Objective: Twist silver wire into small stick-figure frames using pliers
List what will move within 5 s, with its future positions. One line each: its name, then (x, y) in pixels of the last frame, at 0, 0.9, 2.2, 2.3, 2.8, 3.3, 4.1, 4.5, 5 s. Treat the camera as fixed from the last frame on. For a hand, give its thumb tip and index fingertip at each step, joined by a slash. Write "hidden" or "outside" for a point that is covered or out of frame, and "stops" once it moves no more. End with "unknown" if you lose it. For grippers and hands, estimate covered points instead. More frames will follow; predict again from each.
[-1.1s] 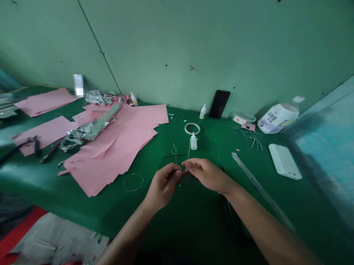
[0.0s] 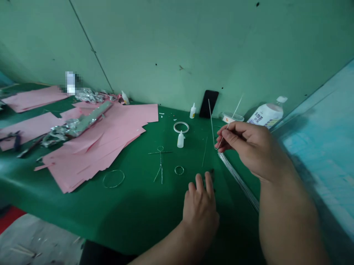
bent silver wire: (218, 143) (192, 175) (181, 167) (180, 168) (173, 166) (174, 168) (157, 173) (159, 172) (161, 173)
green and black pliers: (211, 180) (172, 207) (170, 195) (169, 197) (164, 195) (164, 194) (146, 185) (152, 188) (149, 193)
left hand: (210, 211)/(207, 173) (187, 215)/(188, 191) (181, 209)/(184, 190) (180, 210)/(184, 195) (177, 206)/(180, 190) (173, 203)/(175, 188) (156, 190)/(157, 181) (159, 192)/(162, 178) (148, 199)/(154, 173)
right hand: (220, 130)/(218, 137) (191, 160)/(190, 168) (178, 159)/(181, 167) (176, 160)/(181, 169) (173, 159)/(183, 173) (172, 160)/(181, 175) (159, 182)/(159, 178) (158, 177)/(165, 175) (160, 178)/(170, 172)

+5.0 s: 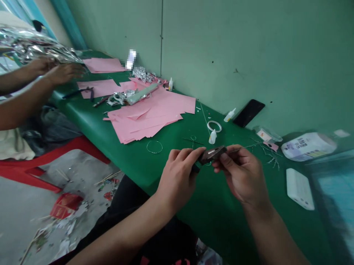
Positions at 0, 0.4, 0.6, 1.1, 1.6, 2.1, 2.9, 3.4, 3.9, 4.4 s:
bent silver wire: (215, 151) (213, 151) (213, 151) (212, 152) (214, 153) (207, 154) (191, 135) (230, 142) (211, 146) (195, 149)
green and black pliers: (202, 161) (202, 161) (201, 162) (200, 162) (201, 162) (199, 166) (204, 147) (226, 169) (218, 174) (230, 171)
left hand: (193, 167)/(205, 150) (191, 169)/(204, 147) (191, 168)/(205, 151) (198, 167)/(206, 156) (199, 167)/(206, 157) (206, 171)/(207, 160) (218, 152)/(211, 148) (219, 153)/(214, 145) (213, 146)/(210, 155) (202, 150)/(195, 158)
right hand: (219, 153)/(225, 152) (218, 156)/(224, 153) (218, 156)/(224, 153) (221, 154)/(222, 153) (220, 153)/(221, 153) (212, 159)/(214, 149) (202, 165)/(204, 157) (218, 179)/(217, 181) (208, 186)/(209, 194) (222, 186)/(224, 188)

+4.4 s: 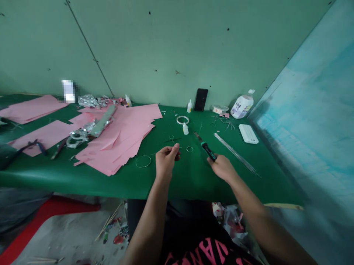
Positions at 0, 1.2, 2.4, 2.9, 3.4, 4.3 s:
bent silver wire: (176, 146) (179, 151) (184, 151) (188, 152) (184, 160) (181, 153)
green and black pliers: (206, 148) (202, 167) (201, 170) (203, 170) (202, 170) (199, 170)
left hand: (181, 144)/(179, 152) (179, 149)/(181, 151) (182, 150)/(184, 149) (187, 153)/(188, 149) (185, 156)/(183, 155) (183, 154)/(181, 151)
right hand: (207, 161)/(208, 162) (204, 181)/(203, 160) (204, 186)/(200, 166) (203, 183)/(201, 165) unknown

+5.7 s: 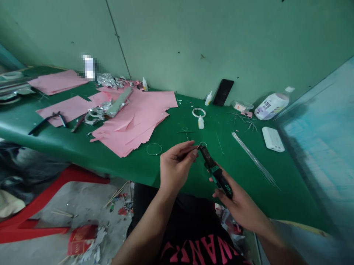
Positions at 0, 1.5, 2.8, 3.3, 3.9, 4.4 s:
bent silver wire: (198, 146) (192, 148) (191, 149) (195, 146) (189, 148) (171, 139)
green and black pliers: (215, 170) (215, 165) (208, 173) (207, 171) (206, 165) (230, 155)
left hand: (198, 151)/(195, 142) (193, 152)/(192, 146) (193, 150)/(191, 148) (192, 151)/(190, 151) (186, 149)/(187, 151) (180, 143)/(180, 144)
right hand: (217, 186)/(214, 165) (218, 178)/(221, 165) (209, 182)/(207, 186) (209, 180)/(205, 178) (215, 178)/(212, 162) (234, 166)/(229, 159)

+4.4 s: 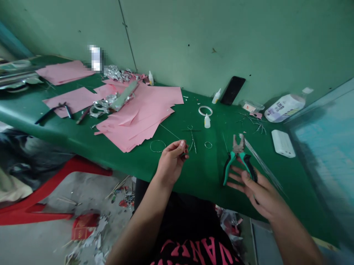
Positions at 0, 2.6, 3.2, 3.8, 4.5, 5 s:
bent silver wire: (177, 137) (200, 142) (185, 136) (196, 137) (198, 126) (198, 133)
blue-handled pliers: (57, 110) (51, 69) (171, 105) (158, 125) (181, 144) (180, 143)
left hand: (186, 142)/(186, 143) (22, 91)/(31, 89) (173, 134)/(179, 124) (161, 136)/(160, 123) (183, 155)/(180, 128) (174, 156)/(173, 128)
right hand: (241, 170)/(235, 161) (205, 143)/(204, 146) (190, 122)/(190, 135) (209, 120)/(211, 125) (204, 131)/(199, 132) (204, 130)/(200, 135)

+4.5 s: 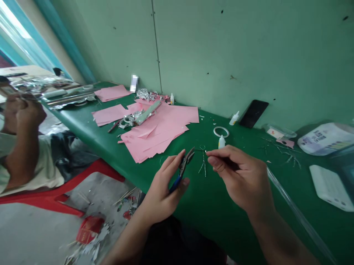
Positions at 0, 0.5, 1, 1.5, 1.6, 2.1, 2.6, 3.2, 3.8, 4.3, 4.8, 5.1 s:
bent silver wire: (204, 151) (203, 157) (203, 154) (203, 153) (203, 153) (204, 153) (202, 153) (201, 154) (206, 149) (204, 153) (204, 161) (203, 161)
blue-handled pliers: (182, 168) (184, 166) (186, 166) (186, 165) (185, 165) (186, 165) (183, 165) (179, 162) (194, 167) (182, 165) (186, 174) (185, 175)
left hand: (187, 178)/(187, 149) (179, 177)/(179, 149) (182, 176)/(180, 152) (181, 174)/(178, 153) (181, 174)/(178, 153) (179, 171)/(178, 153) (178, 173)/(177, 154) (170, 170)/(174, 150) (190, 176)/(185, 157) (181, 180)/(185, 150) (179, 189)/(192, 157) (175, 187)/(190, 158)
right hand: (209, 157)/(205, 157) (210, 155)/(206, 160) (207, 157)/(205, 159) (204, 158)/(204, 162) (203, 157)/(204, 162) (203, 156)/(205, 161) (203, 155)/(204, 162) (203, 155)/(203, 161) (208, 151)/(206, 151) (207, 154)/(202, 155) (205, 160)/(204, 168) (205, 162)/(203, 168)

